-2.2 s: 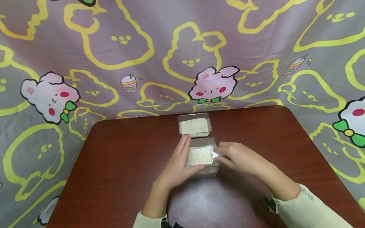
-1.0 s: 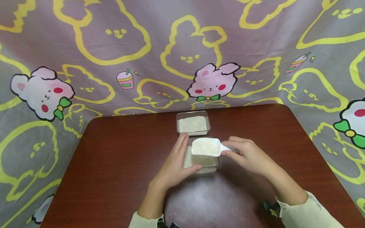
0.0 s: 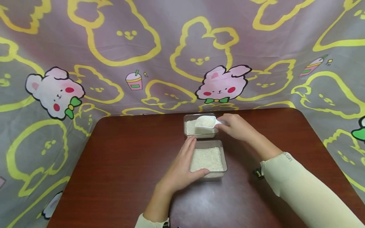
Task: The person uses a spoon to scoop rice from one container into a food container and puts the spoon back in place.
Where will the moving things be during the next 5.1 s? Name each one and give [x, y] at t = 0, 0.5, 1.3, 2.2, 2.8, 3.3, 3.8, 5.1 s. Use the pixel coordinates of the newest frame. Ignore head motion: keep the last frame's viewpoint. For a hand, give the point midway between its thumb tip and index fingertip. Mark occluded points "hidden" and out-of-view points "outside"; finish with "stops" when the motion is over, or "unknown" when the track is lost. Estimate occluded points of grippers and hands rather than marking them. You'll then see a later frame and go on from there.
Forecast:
white plastic scoop: [209, 122] [204, 123] [212, 122] [224, 127] [209, 154] [201, 157] [207, 156] [221, 128]
right hand: [216, 125] [209, 125] [221, 121] [232, 132] [219, 152] [207, 161] [214, 158] [230, 130]

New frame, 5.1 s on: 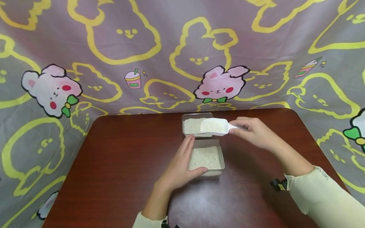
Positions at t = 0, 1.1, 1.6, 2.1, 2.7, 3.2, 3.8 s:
white plastic scoop: [220, 127] [218, 125] [218, 124] [216, 122] [217, 122] [224, 121] [208, 155]
right hand: [228, 130] [225, 126] [225, 128] [224, 124] [225, 125] [232, 126] [218, 154]

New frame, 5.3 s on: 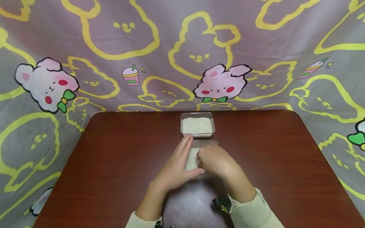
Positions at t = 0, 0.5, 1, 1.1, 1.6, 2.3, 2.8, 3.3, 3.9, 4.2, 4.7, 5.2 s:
white plastic scoop: [197, 157] [198, 158] [202, 160] [202, 159] [204, 157] [214, 152] [219, 145] [215, 126] [202, 123] [200, 123] [206, 122] [212, 121]
right hand: [203, 166] [205, 167] [207, 166] [208, 166] [211, 158] [223, 154] [228, 148] [223, 130] [208, 125] [206, 125] [213, 124] [220, 122]

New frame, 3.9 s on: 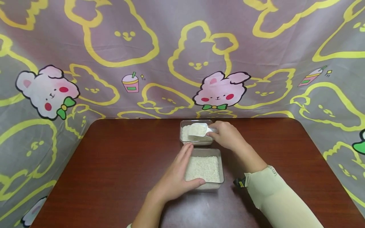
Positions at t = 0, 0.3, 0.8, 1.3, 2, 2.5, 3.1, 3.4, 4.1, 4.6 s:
white plastic scoop: [201, 130] [200, 130] [205, 129] [211, 128] [213, 125] [218, 125] [211, 159] [207, 161] [195, 163] [196, 163]
right hand: [207, 132] [205, 132] [213, 131] [220, 129] [222, 128] [227, 129] [221, 161] [216, 162] [202, 164] [203, 165]

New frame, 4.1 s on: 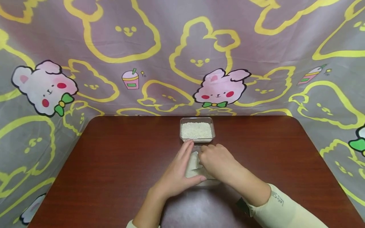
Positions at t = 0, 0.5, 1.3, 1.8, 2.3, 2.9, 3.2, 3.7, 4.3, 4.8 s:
white plastic scoop: [196, 160] [196, 160] [203, 162] [209, 160] [215, 157] [220, 145] [218, 131] [207, 126] [196, 127] [195, 126]
right hand: [203, 161] [204, 162] [210, 164] [218, 163] [225, 160] [230, 148] [227, 136] [214, 130] [202, 129] [202, 130]

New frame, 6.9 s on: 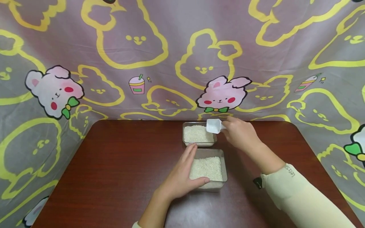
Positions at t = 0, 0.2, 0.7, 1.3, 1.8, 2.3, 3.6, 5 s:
white plastic scoop: [215, 126] [217, 127] [219, 128] [221, 151] [209, 159] [209, 164] [210, 165] [222, 156]
right hand: [223, 128] [225, 131] [227, 131] [230, 154] [222, 157] [221, 172] [219, 168] [233, 161]

